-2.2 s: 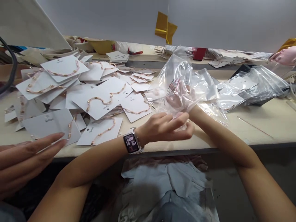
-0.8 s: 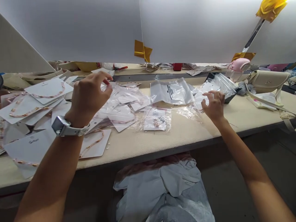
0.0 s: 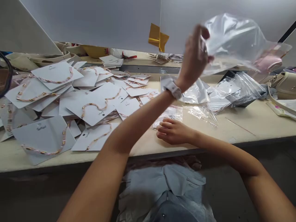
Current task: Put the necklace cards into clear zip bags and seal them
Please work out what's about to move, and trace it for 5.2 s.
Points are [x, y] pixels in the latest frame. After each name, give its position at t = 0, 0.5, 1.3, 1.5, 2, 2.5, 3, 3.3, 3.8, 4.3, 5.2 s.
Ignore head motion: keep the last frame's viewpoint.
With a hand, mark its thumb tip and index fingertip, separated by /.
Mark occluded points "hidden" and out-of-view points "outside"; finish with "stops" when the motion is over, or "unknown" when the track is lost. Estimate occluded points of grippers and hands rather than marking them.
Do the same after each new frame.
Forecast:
large clear plastic bag: [234, 43] [216, 98] [223, 103] [223, 103] [223, 103] [223, 103] [223, 103] [223, 103] [223, 103] hidden hidden
white necklace card: [149, 97] [149, 97] [149, 97] [148, 97] [143, 87] [141, 86] [141, 79] [135, 73] [125, 75] [126, 75] [127, 76]
clear zip bag with recycling mark: hidden hidden hidden hidden hidden hidden [182, 85] [181, 84] [179, 85] [177, 82] [191, 74]
left hand: [204, 57]/[209, 38] [218, 101]/[218, 90] [146, 104]/[145, 104] [140, 97]/[141, 101] [136, 77]/[138, 85] [137, 86]/[134, 74] [135, 83]/[133, 78] [130, 79]/[126, 75] [125, 80]/[120, 74] [127, 81]/[122, 77] [127, 82]/[124, 76]

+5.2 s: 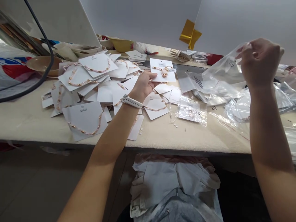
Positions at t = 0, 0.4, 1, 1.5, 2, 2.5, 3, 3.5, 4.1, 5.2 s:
white necklace card: [162, 70] [164, 74] [170, 74] [191, 93] [231, 94] [232, 124] [231, 104] [213, 111] [216, 101] [207, 88]
clear zip bag with recycling mark: [222, 74] [227, 50] [172, 136] [172, 140] [173, 141] [176, 130] [188, 120] [184, 120] [190, 118] [187, 121]
left hand: [156, 77]/[155, 71] [158, 79]/[152, 72] [163, 78]/[167, 72] [180, 96]/[184, 81] [190, 116]/[191, 107] [183, 112]/[193, 101] [192, 104]/[191, 69] [192, 100]/[195, 76] [187, 106]/[200, 80] [187, 106]/[201, 84]
right hand: [248, 49]/[235, 51] [265, 33]/[254, 40] [183, 139]/[176, 135] [215, 82]/[199, 86] [227, 93]/[226, 92] [242, 109]/[231, 114] [233, 97]/[231, 97] [216, 103]/[211, 105] [223, 94]/[214, 94] [223, 88]/[220, 83]

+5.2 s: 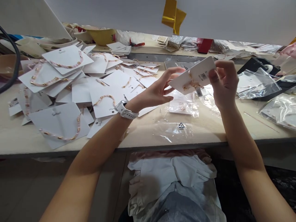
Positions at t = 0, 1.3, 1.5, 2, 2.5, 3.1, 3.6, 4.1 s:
white necklace card: [193, 76] [172, 65] [171, 65] [174, 65] [175, 73] [157, 57] [161, 66] hidden
clear zip bag with recycling mark: [175, 114] [168, 118] [167, 117] [158, 122] [154, 126] [167, 109] [164, 117] [168, 116]
left hand: [174, 98]/[187, 72] [171, 68]/[168, 70] [172, 67]/[167, 69] [173, 68]/[170, 66] [174, 75]/[173, 72] [157, 53]/[152, 51] [159, 61]/[155, 63] unknown
right hand: [210, 73]/[207, 68] [174, 96]/[175, 88] [173, 96]/[174, 95] [165, 104]/[165, 108] [163, 108]/[165, 111] [168, 87]/[169, 92] [170, 85]/[170, 89] [172, 89]/[167, 91]

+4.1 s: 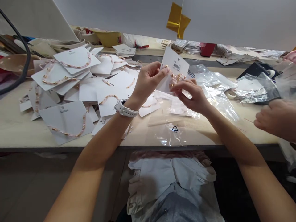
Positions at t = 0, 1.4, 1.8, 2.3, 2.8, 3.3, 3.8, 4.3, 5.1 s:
white necklace card: hidden [182, 82] [188, 80] [188, 81] [184, 88] [187, 85] [176, 99] [170, 84] [182, 92]
clear zip bag with recycling mark: [170, 117] [179, 114] [182, 120] [188, 119] [185, 123] [185, 120] [173, 117] [165, 94] [180, 78]
right hand: [175, 91]/[170, 93] [190, 70]/[187, 65] [197, 66]/[194, 67] [193, 69]/[197, 71] [188, 75]/[189, 75] [193, 69]/[192, 69] [187, 85]/[181, 68] [194, 75]/[191, 60] [199, 71]/[198, 78]

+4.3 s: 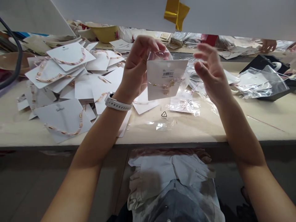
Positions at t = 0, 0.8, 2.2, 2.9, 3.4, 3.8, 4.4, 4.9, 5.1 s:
white necklace card: [166, 79] [180, 87] [178, 117] [175, 112] [174, 111] [170, 113] stops
clear zip bag with recycling mark: [161, 89] [177, 72] [182, 96] [177, 89] [180, 96] [180, 98] [178, 95] [178, 94] [177, 97]
left hand: [152, 48]/[153, 49] [153, 52]/[145, 42] [179, 88]/[184, 88] [175, 89]/[177, 56] [176, 92]/[175, 93] [172, 99]/[175, 88] [177, 90]/[181, 84] [172, 82]/[175, 64] [170, 74]/[180, 67]
right hand: [191, 68]/[188, 52] [196, 64]/[196, 71] [209, 51]/[199, 59] [187, 72]/[185, 66] [196, 68]/[201, 67] [202, 63]/[208, 58] [203, 61]/[189, 79] [198, 66]/[203, 60] [196, 64]/[195, 58]

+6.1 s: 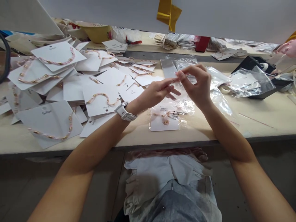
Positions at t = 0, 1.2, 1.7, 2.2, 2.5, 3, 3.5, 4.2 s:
white necklace card: [165, 118] [164, 116] [163, 117] [164, 116] [165, 115] [168, 111] stops
clear zip bag with recycling mark: [169, 104] [167, 98] [167, 101] [168, 97] [168, 89] [173, 85] [172, 94] [173, 100]
left hand: [174, 88]/[184, 81] [158, 69]/[165, 66] [151, 71]/[156, 72] [159, 72]/[164, 72] [158, 51]/[167, 52] [156, 47]/[163, 49] [157, 63]/[165, 65] [159, 83]/[168, 77]
right hand: [175, 73]/[177, 80] [238, 54]/[233, 58] [251, 77]/[250, 77] unknown

